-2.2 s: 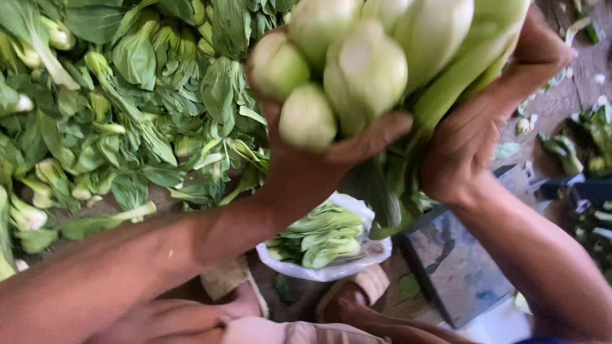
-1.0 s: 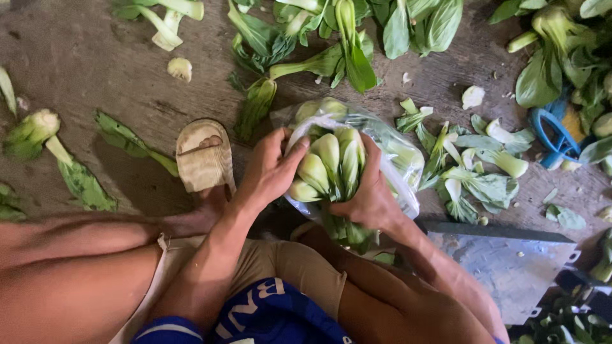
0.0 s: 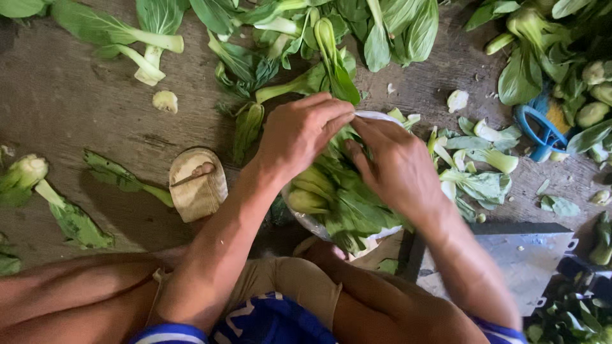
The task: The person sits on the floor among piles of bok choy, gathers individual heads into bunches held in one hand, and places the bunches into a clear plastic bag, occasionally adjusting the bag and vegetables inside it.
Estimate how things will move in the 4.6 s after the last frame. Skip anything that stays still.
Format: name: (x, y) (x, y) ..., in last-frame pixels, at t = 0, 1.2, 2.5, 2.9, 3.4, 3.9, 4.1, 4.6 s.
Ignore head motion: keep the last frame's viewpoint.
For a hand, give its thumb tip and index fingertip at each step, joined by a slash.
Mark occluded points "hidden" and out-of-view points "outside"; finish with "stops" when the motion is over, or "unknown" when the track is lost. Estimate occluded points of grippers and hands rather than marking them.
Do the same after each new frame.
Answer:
clear plastic bag: (344, 172) (332, 170) (335, 183) (348, 188) (363, 186) (361, 188) (367, 186) (356, 185)
bunch of bok choy: (339, 191) (360, 177) (331, 197) (356, 196) (350, 184) (343, 184) (352, 188) (352, 188)
left hand: (348, 116)/(349, 112) (283, 190)/(275, 192) (341, 127)/(340, 121) (309, 216)/(344, 178) (325, 215)/(354, 150) (332, 212)/(352, 162) (343, 236)/(369, 175) (288, 152)/(296, 101)
right hand: (338, 141)/(346, 112) (322, 198)/(306, 168) (338, 164)/(327, 143) (423, 208)/(419, 200) (401, 217)/(412, 218) (415, 226)/(406, 239) (426, 220)/(423, 226) outside

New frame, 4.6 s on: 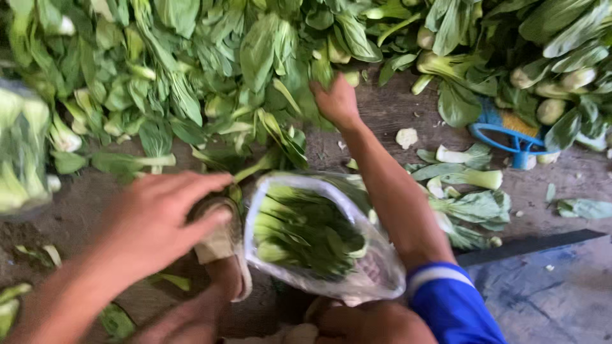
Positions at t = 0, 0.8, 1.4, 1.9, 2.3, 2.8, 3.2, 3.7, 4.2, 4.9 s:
bunch of bok choy: hidden (251, 146) (163, 137) (135, 141) (136, 143) (172, 138) (186, 153) (175, 145) (165, 140) (184, 126)
left hand: (228, 217)/(228, 178) (256, 142)/(257, 92) (169, 136)/(184, 98) (94, 151)/(134, 121) (139, 173)/(139, 107) (207, 166)/(185, 114) (204, 166)/(187, 130) (191, 156)/(175, 122) (183, 149)/(162, 111) (188, 151)/(164, 110)
right hand: (308, 81)/(328, 75) (360, 145)/(348, 92) (236, 194)/(221, 146) (321, 115)/(324, 99) (287, 133)/(297, 104) (202, 162)/(207, 118) (302, 122)/(323, 94) (333, 44)/(358, 33) (288, 97)/(304, 67) (211, 150)/(218, 94)

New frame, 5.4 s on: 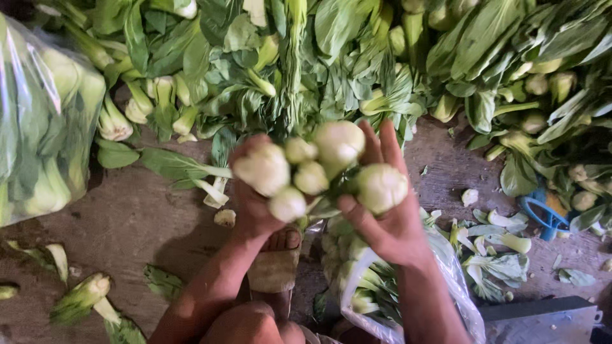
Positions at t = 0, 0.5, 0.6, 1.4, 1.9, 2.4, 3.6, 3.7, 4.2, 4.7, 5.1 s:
clear plastic bag: (411, 282) (411, 282) (411, 282) (411, 282) (411, 282) (411, 282) (411, 282) (411, 282) outside (379, 280) (391, 287)
bunch of bok choy: (316, 170) (315, 188) (307, 189) (311, 190) (228, 191) (233, 192) (390, 197) (409, 209) (422, 258) (357, 301) (403, 314)
left hand: (311, 186)/(268, 135) (325, 220)/(305, 159) (319, 223)/(299, 161) (322, 238)/(310, 179) (226, 187)/(214, 175) (234, 187)/(224, 174) (398, 278)/(400, 237) (423, 275)/(425, 237) outside/(413, 289) (362, 340)/(376, 289) (427, 313)/(422, 288)
right hand: (332, 207)/(386, 124) (345, 232)/(364, 139) (353, 235)/(352, 145) (343, 210)/(357, 141) (273, 26)/outside (363, 76)/(358, 49) (506, 272)/(519, 180) (534, 317)/(547, 216) (443, 327)/(444, 306) (440, 326)/(440, 331) (450, 321)/(455, 317)

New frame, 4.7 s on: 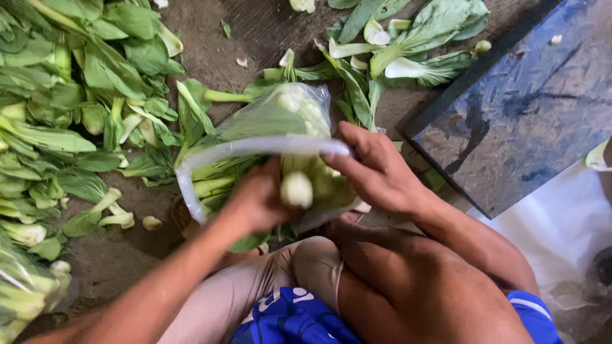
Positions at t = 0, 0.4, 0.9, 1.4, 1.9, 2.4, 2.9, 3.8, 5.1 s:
clear plastic bag: (263, 158) (270, 156) (263, 151) (262, 153) (279, 158) (281, 153) (276, 156) (307, 144) (307, 144)
bunch of bok choy: (277, 186) (276, 180) (243, 163) (235, 163) (252, 175) (249, 173) (239, 169) (286, 169) (286, 169)
bunch of bok choy: hidden hidden hidden hidden hidden hidden hidden (429, 41) (224, 55)
left hand: (300, 216)/(293, 160) (303, 156)/(289, 133) (317, 131)/(319, 102) (319, 166)/(316, 150) (304, 201)/(311, 190) (325, 198)/(338, 180) (320, 166)/(306, 146) outside (156, 81)/outside
right hand: (326, 157)/(339, 159) (324, 145)/(332, 135) (313, 139)/(329, 128) (337, 147)/(343, 125) (352, 174)/(367, 192) (359, 174)/(370, 195) (324, 138)/(326, 112) (438, 36)/outside outside

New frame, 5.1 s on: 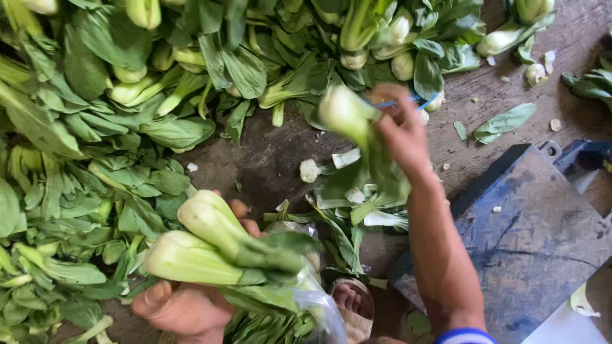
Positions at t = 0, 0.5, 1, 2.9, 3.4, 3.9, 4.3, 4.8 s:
bunch of bok choy: (225, 250) (193, 282) (232, 233) (235, 239) (244, 263) (187, 278) (187, 284) (180, 288)
bok choy head: (356, 129) (320, 183) (320, 183) hidden hidden hidden hidden hidden
bok choy head: hidden hidden hidden hidden hidden outside (363, 151) outside
left hand: (171, 285)/(220, 201) (192, 315)/(183, 212) (278, 243)/(225, 193) (256, 277)/(250, 215) (266, 276)/(267, 217) (201, 309)/(206, 241) (139, 300)/(157, 231) (143, 278)/(160, 216)
right hand: (373, 114)/(379, 87) (353, 65)/(328, 28) (319, 160)/(333, 111) (323, 176)/(328, 129) (326, 307)/(299, 190) (292, 56)/(299, 14) (343, 144)/(357, 114) outside

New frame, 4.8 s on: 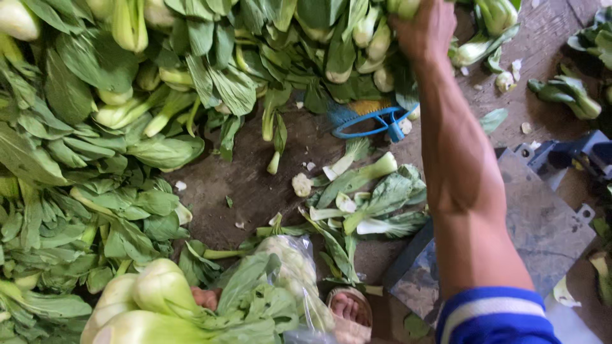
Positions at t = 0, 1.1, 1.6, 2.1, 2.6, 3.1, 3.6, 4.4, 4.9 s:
clear plastic bag: (292, 291) (292, 291) (292, 291) (292, 291) (292, 291) (292, 291) (254, 301) (247, 278) (236, 282)
bunch of bok choy: (177, 311) outside (205, 327) (263, 302) (308, 296) (372, 269) (265, 298) outside outside
bok choy head: (406, 8) (386, 97) stops
left hand: (139, 304)/(152, 237) outside/(148, 313) outside/(250, 294) (296, 324)/(296, 279) (341, 340)/(339, 294) outside/(248, 337) (210, 343)/(208, 335) (179, 288)/(187, 279) (152, 304)/(161, 290)
right hand: (394, 15)/outside (388, 216)/(367, 197) (390, 268)/(398, 190) outside/(335, 225) outside/(347, 266) (351, 334)/(364, 238) (279, 341)/(263, 233) (208, 339)/(177, 298) (184, 318)/(166, 306)

